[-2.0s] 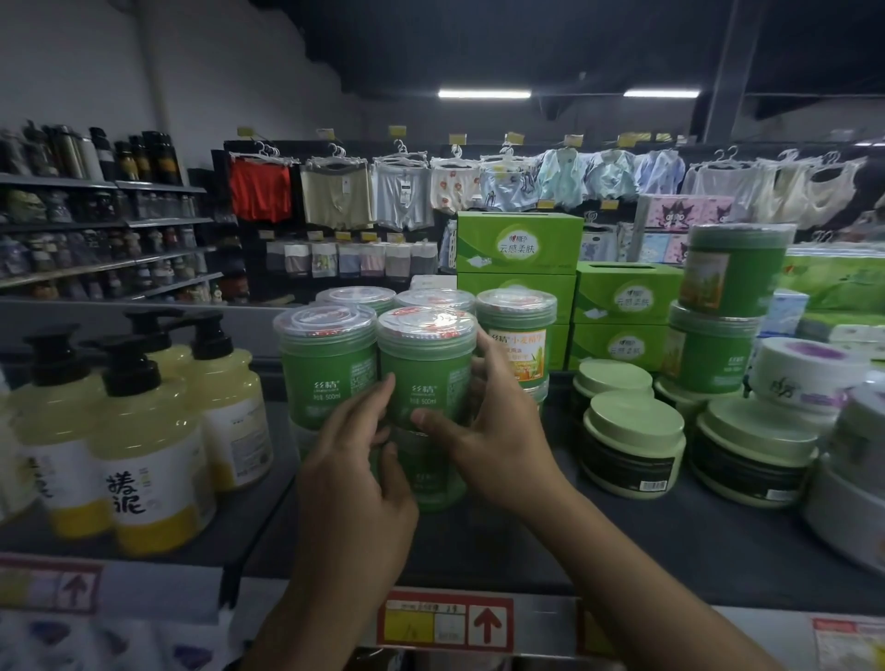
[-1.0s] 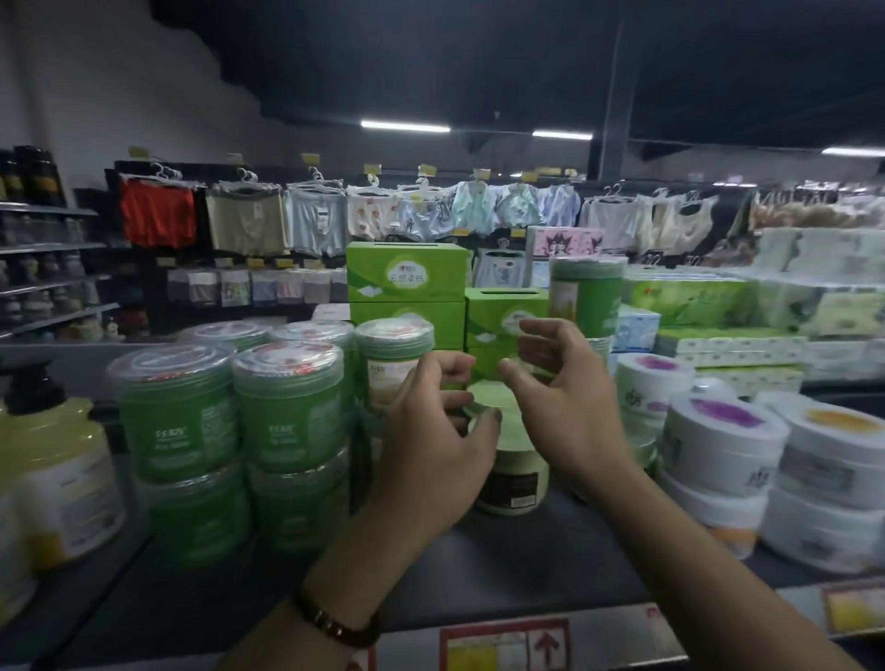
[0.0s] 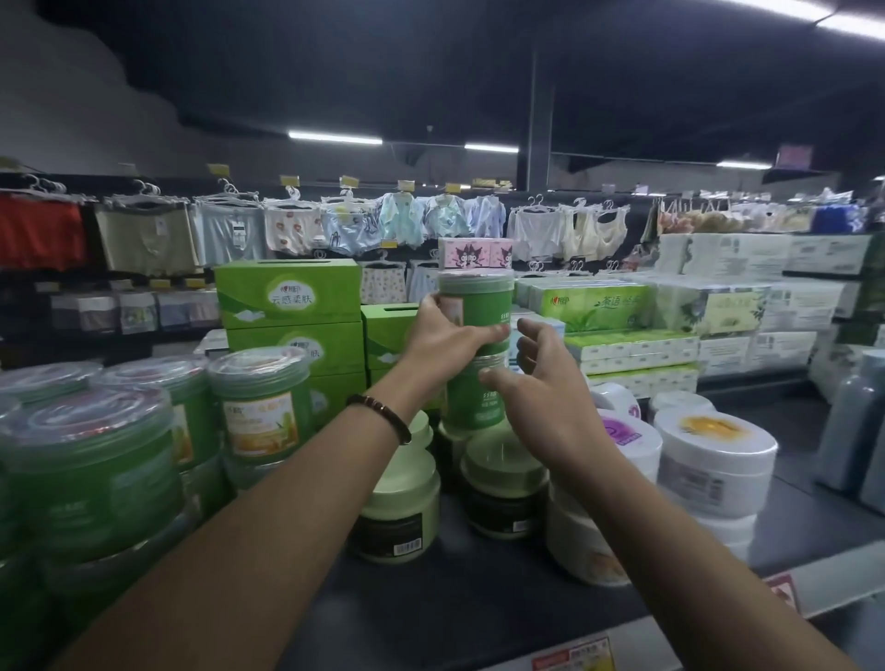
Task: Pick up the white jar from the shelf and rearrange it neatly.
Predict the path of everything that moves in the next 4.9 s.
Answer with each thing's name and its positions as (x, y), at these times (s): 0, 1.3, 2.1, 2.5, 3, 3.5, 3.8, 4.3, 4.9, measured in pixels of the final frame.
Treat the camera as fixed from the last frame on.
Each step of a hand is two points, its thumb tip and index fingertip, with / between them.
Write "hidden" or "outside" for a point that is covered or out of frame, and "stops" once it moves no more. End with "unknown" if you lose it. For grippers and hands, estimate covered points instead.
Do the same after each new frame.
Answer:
green jar with clear lid: (476, 310) (366, 366) (260, 471) (242, 523) (241, 538) (245, 545) (245, 541) (252, 541) (252, 541)
left hand: (511, 333)/(462, 302) (411, 419)/(354, 343) (304, 532)/(250, 436) (282, 611)/(194, 498) (276, 624)/(197, 506) (248, 612)/(215, 538) (243, 622)/(208, 552) (245, 561)/(203, 517) (446, 418)/(403, 362)
right hand: (490, 371)/(514, 320) (364, 390)/(414, 328) (201, 522)/(301, 408) (201, 553)/(278, 451) (212, 568)/(275, 468) (219, 577)/(275, 484) (219, 581)/(275, 483) (236, 527)/(287, 448) (435, 406)/(467, 364)

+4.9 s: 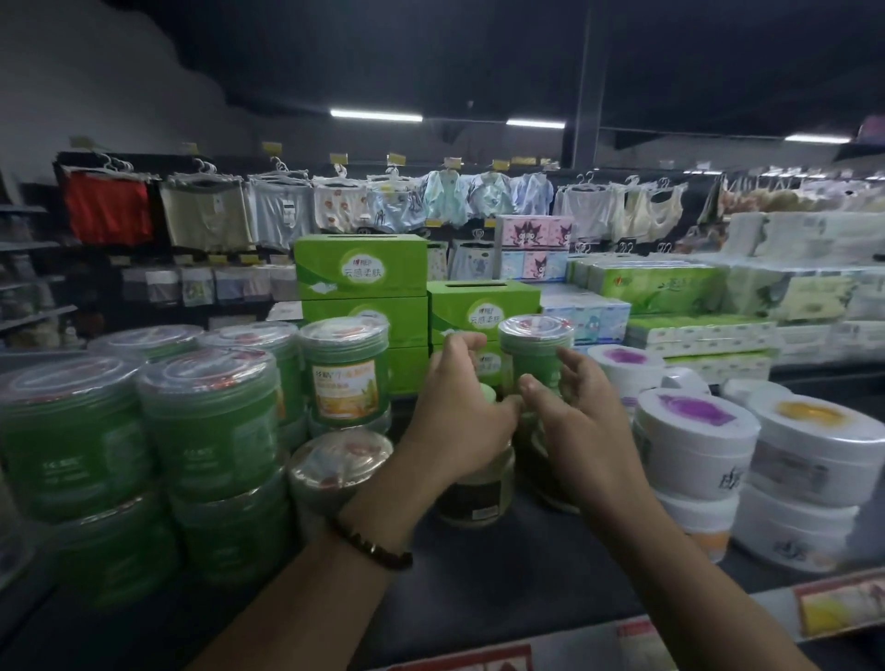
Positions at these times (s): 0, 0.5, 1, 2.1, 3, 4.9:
green jar with clear lid: (535, 354) (540, 353) (538, 359) (448, 345) (360, 401) (339, 411)
left hand: (529, 390)/(483, 335) (578, 372)/(517, 320) (578, 365)/(520, 321) (512, 341)/(401, 284) (307, 325)/(351, 334) (391, 512)/(349, 447)
right hand: (521, 378)/(549, 338) (539, 368)/(564, 324) (570, 408)/(550, 356) (422, 403)/(489, 329) (329, 449)/(374, 374) (411, 455)/(426, 401)

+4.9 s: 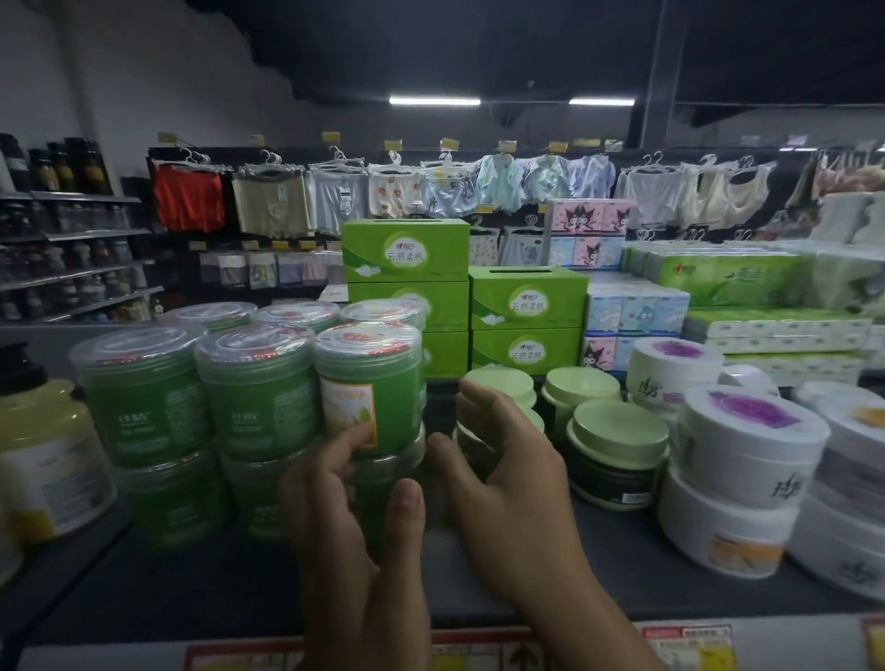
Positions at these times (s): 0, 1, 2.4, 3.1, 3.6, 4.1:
pale green jar with black label: (491, 443) (516, 456) (509, 472) (503, 473) stops
left hand: (406, 485)/(372, 420) (478, 399)/(505, 405) (534, 506)/(514, 453) (521, 509)/(519, 468) stops
right hand: (437, 434)/(454, 383) (540, 507)/(537, 436) (497, 381)/(514, 363) (459, 404)/(498, 378) (458, 385)/(499, 366) (451, 360)/(507, 337)

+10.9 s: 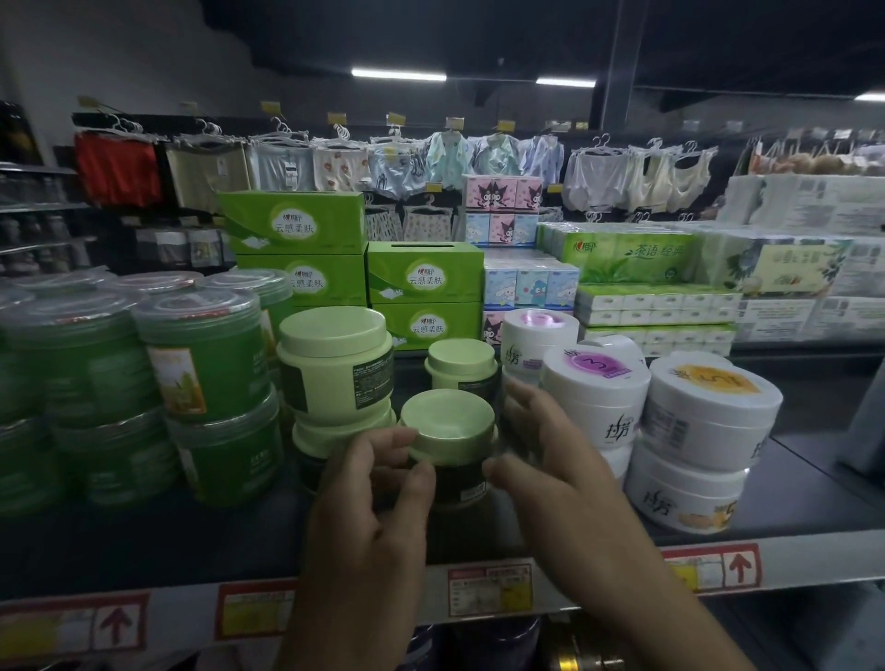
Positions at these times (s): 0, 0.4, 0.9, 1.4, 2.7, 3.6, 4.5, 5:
pale green jar with black label: (462, 369) (462, 369) (462, 369) (460, 368) (456, 355) (458, 353) (447, 372) (440, 371)
left hand: (425, 445)/(429, 424) (425, 465)/(424, 450) (442, 462)/(422, 462) (431, 463)/(420, 468) (462, 511)/(427, 461) (457, 488)/(422, 469) (451, 471)/(427, 467) (584, 495)/(563, 461)
right hand: (489, 466)/(478, 380) (426, 354)/(444, 314) (435, 336)/(447, 317) (441, 367)/(429, 321) (451, 359)/(434, 322) (442, 340)/(426, 303) (417, 322)/(423, 296) (536, 282)/(542, 293)

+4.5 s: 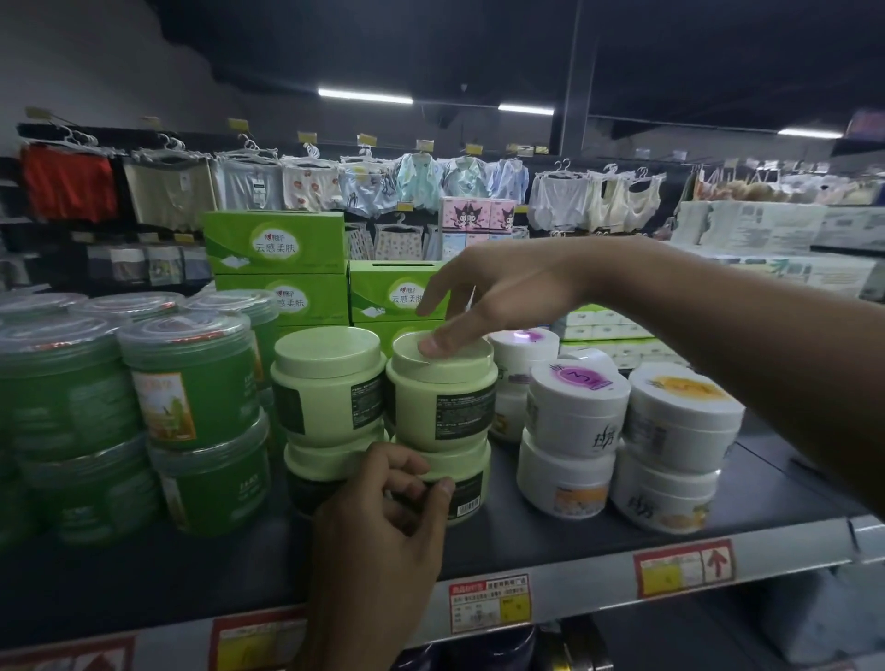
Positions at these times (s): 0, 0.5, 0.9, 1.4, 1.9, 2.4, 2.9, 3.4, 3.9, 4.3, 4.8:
white jar with purple lid sticker: (577, 405) (577, 405) (578, 407) (567, 407) (561, 402) (586, 319) (723, 280) (819, 333) (780, 402) (769, 448) (766, 457)
left hand: (451, 486)/(429, 483) (582, 502)/(562, 471) (630, 468)/(576, 384) (649, 441)/(557, 367) (636, 427)/(548, 362) (660, 344)/(579, 282) (872, 311)/(734, 243) outside/(822, 288) (809, 464)/(772, 365) (814, 502)/(792, 412) (837, 498)/(817, 433)
right hand: (417, 341)/(418, 315) (531, 302)/(532, 312) (594, 355)/(572, 333) (610, 409)/(579, 355) (593, 412)/(570, 352) (623, 329)/(612, 267) (770, 277)/(734, 221) (880, 319)/(832, 268) (823, 403)/(787, 341) (794, 453)/(760, 387) (791, 466)/(753, 399)

